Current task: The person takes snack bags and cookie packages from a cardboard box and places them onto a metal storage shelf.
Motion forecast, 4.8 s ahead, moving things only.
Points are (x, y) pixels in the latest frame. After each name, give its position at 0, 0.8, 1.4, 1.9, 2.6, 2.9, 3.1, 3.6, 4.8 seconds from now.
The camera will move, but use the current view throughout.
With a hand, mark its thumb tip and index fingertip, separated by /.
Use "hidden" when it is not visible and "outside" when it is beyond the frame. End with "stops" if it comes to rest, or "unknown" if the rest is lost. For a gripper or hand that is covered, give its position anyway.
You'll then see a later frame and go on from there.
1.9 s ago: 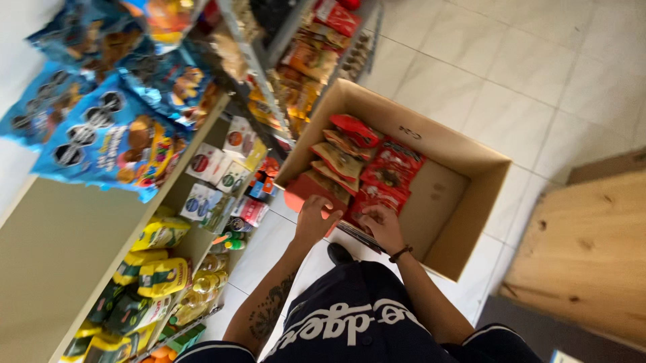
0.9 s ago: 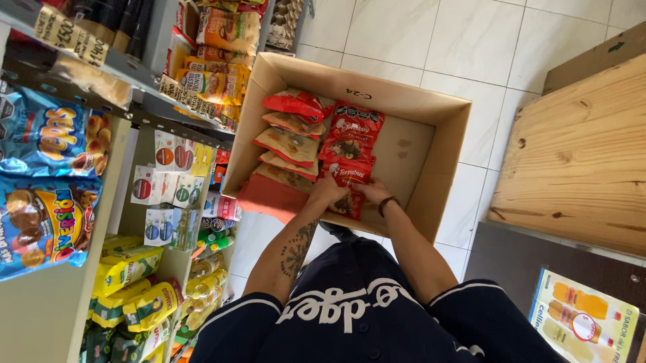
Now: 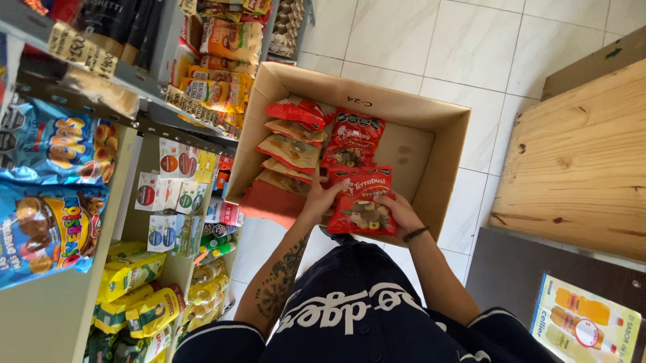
red Terrabusi cookie bag: (360, 201) (252, 240) (91, 355) outside outside outside outside outside outside
red Terrabusi cookie bag: hidden (342, 180) (342, 180) (342, 180) (342, 180) (342, 180) (342, 180) (342, 180) (343, 201)
left hand: (350, 181)/(330, 179) (257, 256)/(246, 228) outside/(81, 353) outside outside outside outside (90, 305)/(85, 299) (346, 199)/(327, 187)
right hand: (369, 199)/(371, 193) (263, 239)/(263, 196) (202, 279)/(199, 260) (227, 291)/(233, 282) (245, 271)/(248, 266) (241, 281)/(246, 273) (241, 281)/(247, 273) (265, 259)/(263, 253) (351, 202)/(362, 199)

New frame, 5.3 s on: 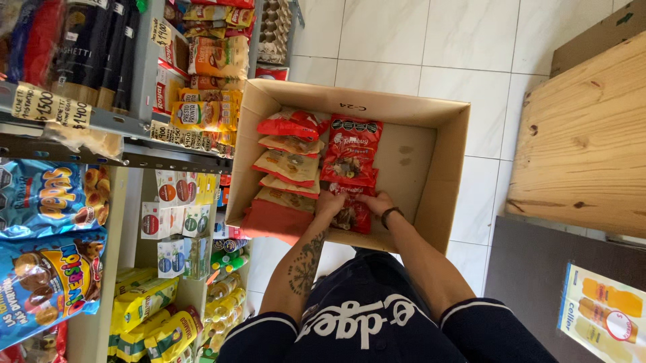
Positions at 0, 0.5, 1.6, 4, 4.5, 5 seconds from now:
red Terrabusi cookie bag: (350, 203) (365, 207) (284, 244) outside outside outside
left hand: (346, 193)/(327, 191) (350, 197)/(337, 200) (266, 266)/(257, 237) outside outside (111, 348)/(113, 336)
right hand: (350, 196)/(366, 196) (365, 202)/(374, 197) (292, 251)/(290, 226) unknown

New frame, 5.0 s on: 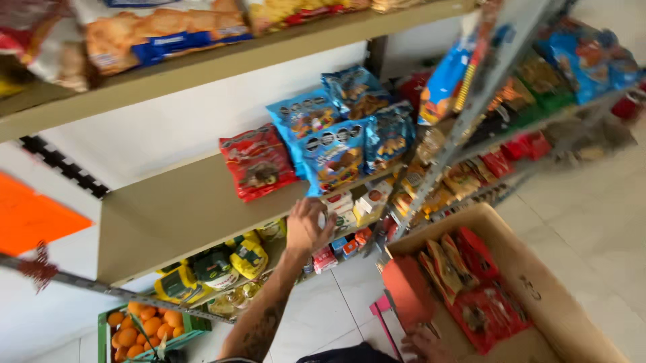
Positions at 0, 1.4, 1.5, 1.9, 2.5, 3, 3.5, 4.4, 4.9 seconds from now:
red Terrabusi cookie bag: (489, 315) (504, 316) (506, 317) (511, 345) (519, 359) (490, 332) (404, 298) (285, 247) (238, 157)
left hand: (334, 214)/(325, 211) (479, 360)/(468, 358) (483, 358)/(475, 359) (471, 303)/(473, 335) (502, 327)/(502, 335) (478, 307)/(484, 303) (393, 278)/(395, 266) (266, 252)/(263, 231) (225, 149)/(222, 144)
right hand: (413, 331)/(407, 330) (503, 333)/(496, 341) (508, 336)/(500, 343) (528, 354)/(520, 356) outside (496, 340)/(512, 327) (402, 298)/(416, 281) (343, 282)/(333, 283) (353, 315)/(352, 311)

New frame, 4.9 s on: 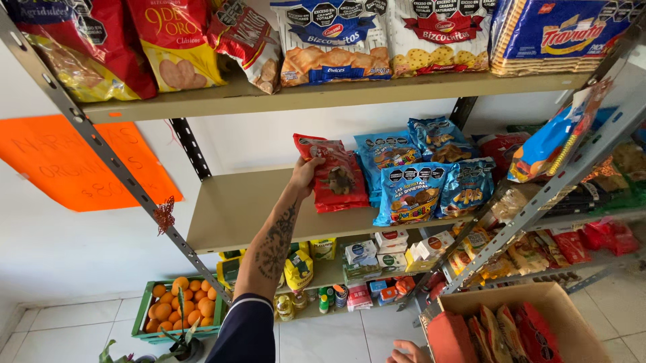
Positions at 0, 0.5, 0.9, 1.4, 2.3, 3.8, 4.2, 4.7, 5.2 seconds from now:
red Terrabusi cookie bag: (536, 331) (536, 331) (536, 331) (536, 331) (536, 331) outside outside (544, 351) (425, 280)
left hand: (324, 158)/(321, 154) (332, 157)/(299, 141) (340, 166)/(326, 150) (349, 176)/(343, 164) outside (579, 355)/outside outside outside/(538, 333) (433, 321)/(419, 276)
right hand: (395, 344)/(392, 343) (397, 349)/(396, 345) (394, 351)/(391, 346) (398, 359)/(396, 357) outside outside outside outside/(549, 351) (449, 305)/(446, 280)

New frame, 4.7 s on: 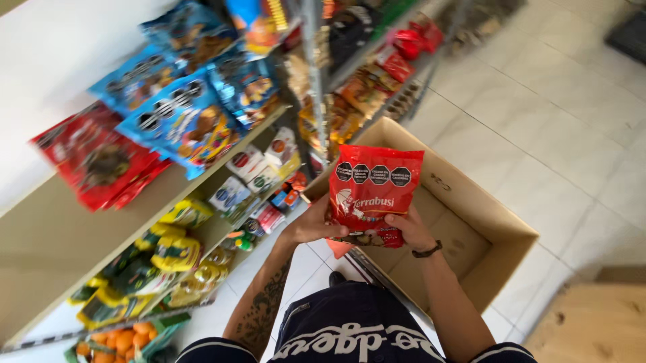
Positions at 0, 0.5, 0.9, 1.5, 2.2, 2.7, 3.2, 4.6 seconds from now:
red Terrabusi cookie bag: (373, 196) (254, 208) (121, 206) (123, 180) stops
left hand: (358, 233)/(357, 190) (264, 250)/(238, 215) (139, 245)/(104, 220) (136, 212)/(91, 203) (133, 213)/(91, 207) (147, 213)/(85, 217) (174, 217)/(134, 223) (370, 203)/(377, 196)
right hand: (379, 218)/(377, 193) (284, 217)/(280, 190) (274, 264)/(273, 253) (281, 272)/(282, 267) (289, 278)/(289, 276) (291, 281)/(292, 281) (295, 277)/(295, 276) (409, 277)/(404, 269)

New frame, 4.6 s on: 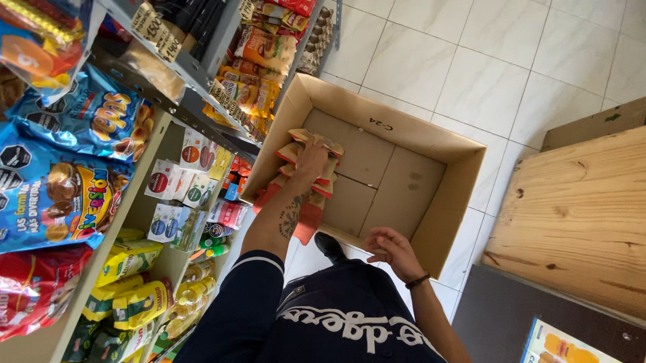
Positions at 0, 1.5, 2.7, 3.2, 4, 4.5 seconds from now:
beige Materitos biscuit bag: (318, 144) (283, 222) outside outside outside outside
left hand: (319, 170)/(324, 159) (285, 251)/(253, 210) outside outside outside outside
right hand: (378, 238)/(371, 231) (301, 222)/(296, 209) (208, 343)/(198, 306) (244, 319)/(242, 299) (247, 312)/(251, 299) (267, 292)/(273, 285)

